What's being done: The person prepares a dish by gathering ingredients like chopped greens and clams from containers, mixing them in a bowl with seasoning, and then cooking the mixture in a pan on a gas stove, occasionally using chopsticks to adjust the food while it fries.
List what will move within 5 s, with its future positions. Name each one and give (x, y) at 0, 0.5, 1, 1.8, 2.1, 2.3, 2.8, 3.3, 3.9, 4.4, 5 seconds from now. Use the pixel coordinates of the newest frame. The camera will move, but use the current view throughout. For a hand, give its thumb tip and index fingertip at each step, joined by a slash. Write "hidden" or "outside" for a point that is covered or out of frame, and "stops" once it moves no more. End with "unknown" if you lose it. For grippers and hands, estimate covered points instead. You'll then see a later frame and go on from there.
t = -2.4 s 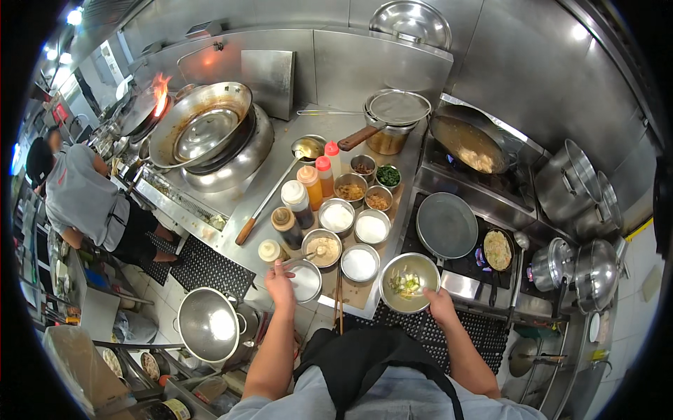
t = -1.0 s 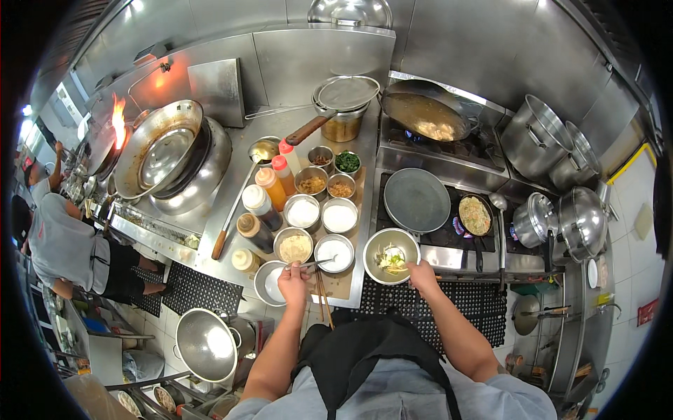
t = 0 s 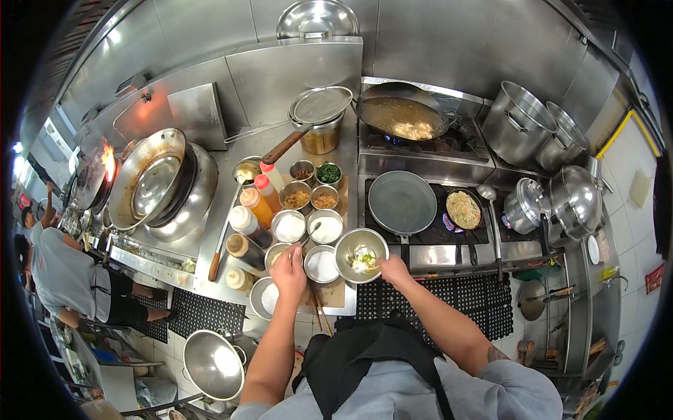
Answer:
steel bowl with chopped aromatics: (361, 255) (384, 263) (378, 258) (363, 250) (382, 259) (390, 261) (400, 262) (374, 244) (376, 250) (366, 242) (360, 233)
small metal spoon: (308, 236) (313, 236) (302, 236) (308, 270) stops
red-capped squeeze bottle of amber liquid: (266, 192) (266, 192) (266, 192) (266, 192) (266, 192) (265, 191) (243, 166) (305, 245) (334, 266) (325, 262) (300, 230)
left hand: (303, 252)/(301, 247) (298, 237)/(300, 238) (276, 241)/(283, 245) (296, 269)/(299, 271) (264, 228)/(251, 224) (260, 183)/(250, 178) (238, 165)/(229, 153) (320, 253)/(304, 231) (350, 274)/(341, 265) (337, 267)/(331, 258) (314, 240)/(307, 217)
right hand: (379, 261)/(379, 265) (399, 267)/(399, 270) (395, 265)/(394, 268) (378, 256)/(378, 262) (398, 265)/(397, 269) (406, 269)/(404, 272) (417, 271)/(413, 274) (394, 249)/(394, 253) (395, 249)/(396, 259) (385, 244)/(387, 253) (375, 241)/(374, 250)

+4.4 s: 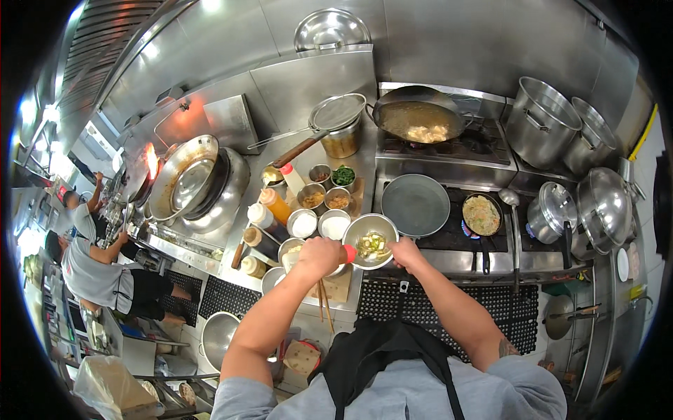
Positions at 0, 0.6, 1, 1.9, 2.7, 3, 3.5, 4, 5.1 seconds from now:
steel bowl with chopped aromatics: (370, 241) (366, 232) (376, 245) (391, 248) (338, 354) outside outside outside outside
red-capped squeeze bottle of amber liquid: (326, 256) (305, 225) (288, 195) stops
small steel clam bowl: hidden hidden hidden hidden outside outside outside outside (432, 202)
batch of clams: hidden hidden hidden hidden outside outside outside outside (426, 209)
left hand: (334, 261)/(331, 253) (314, 235)/(311, 214) (294, 200)/(293, 181) (286, 186)/(275, 182) (334, 377)/(332, 374) outside outside outside outside
right hand: (388, 244)/(390, 253) (380, 241)/(379, 250) (390, 254)/(390, 261) (406, 255)/(404, 262) (364, 296)/(365, 308) (356, 358)/(358, 358) outside outside (436, 194)/(437, 195)

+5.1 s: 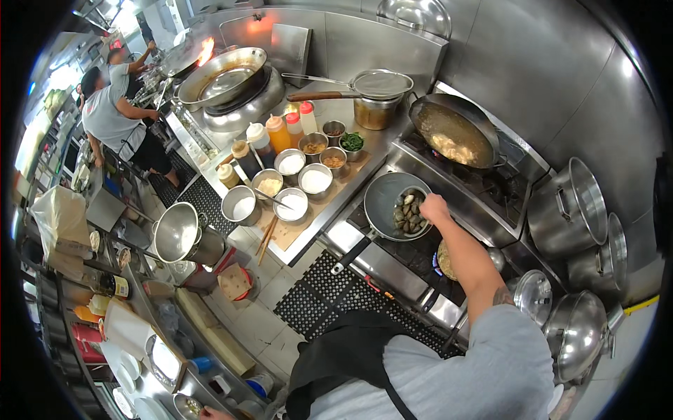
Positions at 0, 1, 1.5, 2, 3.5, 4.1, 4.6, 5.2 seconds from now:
small steel clam bowl: (413, 209) (421, 197) (482, 375) (566, 388) (566, 373) (570, 384) stops
left hand: (205, 403)/(197, 407) (208, 334)/(209, 334) (389, 327)/(380, 316) (402, 364)/(397, 358) (362, 396)/(358, 393) (376, 399)/(369, 398) (345, 324)/(358, 325) (315, 284)/(332, 284)
right hand: (427, 207)/(428, 209) (426, 212)/(426, 207) (473, 374)/(472, 368) (554, 395)/(554, 394) (557, 389)/(552, 389) (476, 402)/(476, 396) (388, 399)/(385, 383) (346, 361)/(353, 350)

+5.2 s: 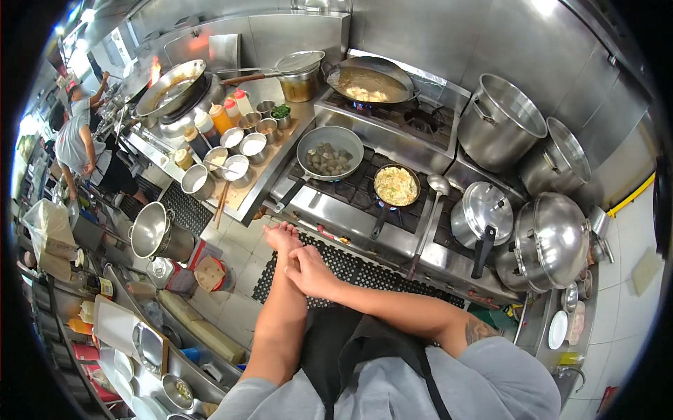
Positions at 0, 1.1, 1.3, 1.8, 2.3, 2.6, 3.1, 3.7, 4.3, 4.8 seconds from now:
left hand: (261, 227)/(276, 225) (251, 202)/(268, 196) (245, 203)/(260, 200) (232, 222)/(247, 212) (233, 224)/(249, 217) (280, 200)/(297, 198) (348, 220)/(340, 224) (365, 234)/(363, 234) (364, 220)/(360, 218) (368, 232)/(366, 234)
right hand: (286, 273)/(291, 262) (298, 271)/(288, 258) (295, 295)/(282, 281) (270, 278)/(262, 265) (277, 282)/(271, 267) (323, 267)/(321, 252) (449, 320)/(449, 321) (408, 392)/(410, 391) (411, 361)/(408, 362) (399, 374)/(397, 375)

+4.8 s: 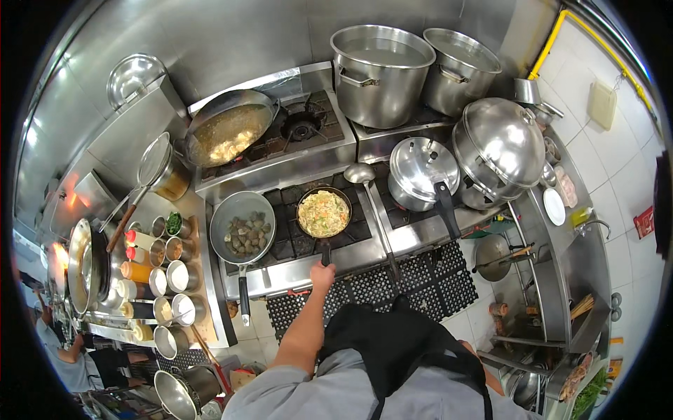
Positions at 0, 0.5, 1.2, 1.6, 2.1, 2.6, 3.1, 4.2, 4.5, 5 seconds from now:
small black frying pan: (324, 212) (322, 210) (322, 210) (322, 210) (324, 218) (483, 307) (629, 311) (317, 217) (323, 213) (319, 210)
round vegetable omelette: (324, 213) (322, 210) (322, 210) (322, 210) (323, 217) (483, 308) hidden (316, 218) (323, 214) (318, 211)
left hand: (330, 266)/(329, 269) (323, 310)/(321, 308) (319, 312)/(319, 311) (330, 261)/(339, 271) (323, 265)/(318, 272) (437, 323)/(424, 323) (594, 319)/(583, 316) (319, 258)/(319, 271) (336, 252)/(338, 261) (318, 292)/(316, 295)
right hand: (450, 344)/(449, 345) (451, 326)/(450, 328) (442, 324)/(440, 325) (437, 354)/(436, 354) (423, 369)/(422, 370) (383, 407)/(381, 407) (356, 407)/(355, 405) (410, 380)/(409, 380) (413, 360)/(414, 359) (448, 333)/(444, 332)

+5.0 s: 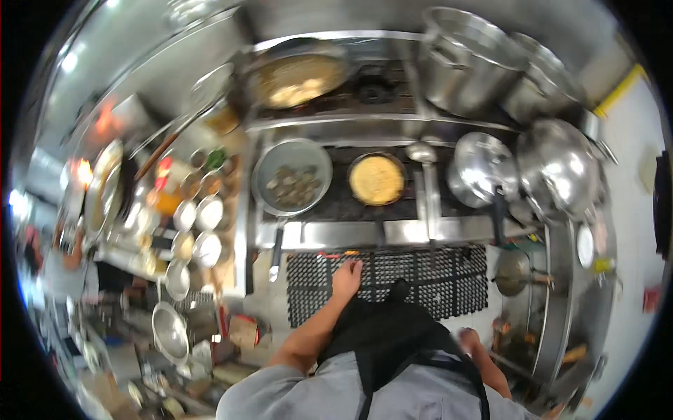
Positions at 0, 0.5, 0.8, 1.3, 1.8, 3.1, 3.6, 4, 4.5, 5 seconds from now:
long wooden chopstick: (214, 286) (213, 288) (221, 316) (357, 215) (373, 202) (348, 176) (355, 172) (355, 177) (360, 173) (377, 179)
long wooden chopstick: (218, 288) (217, 288) (226, 319) (393, 205) (405, 200) (385, 179) (393, 170) (393, 171) (398, 166) (404, 173)
left hand: (356, 261)/(352, 264) (223, 304)/(216, 299) (238, 337)/(236, 335) (350, 242)/(351, 242) (353, 215)/(358, 211) (335, 187)/(333, 188) (340, 185)/(340, 184) (341, 189)/(338, 189) (348, 187)/(345, 184) (365, 194)/(362, 195)
right hand: (459, 336)/(455, 334) (416, 267)/(416, 265) (376, 289)/(375, 283) (375, 236)/(373, 236) (420, 216)/(418, 213) (401, 201)/(401, 202) (405, 192)/(404, 192) (408, 189)/(407, 190) (410, 182)/(409, 183) (419, 184)/(418, 186)

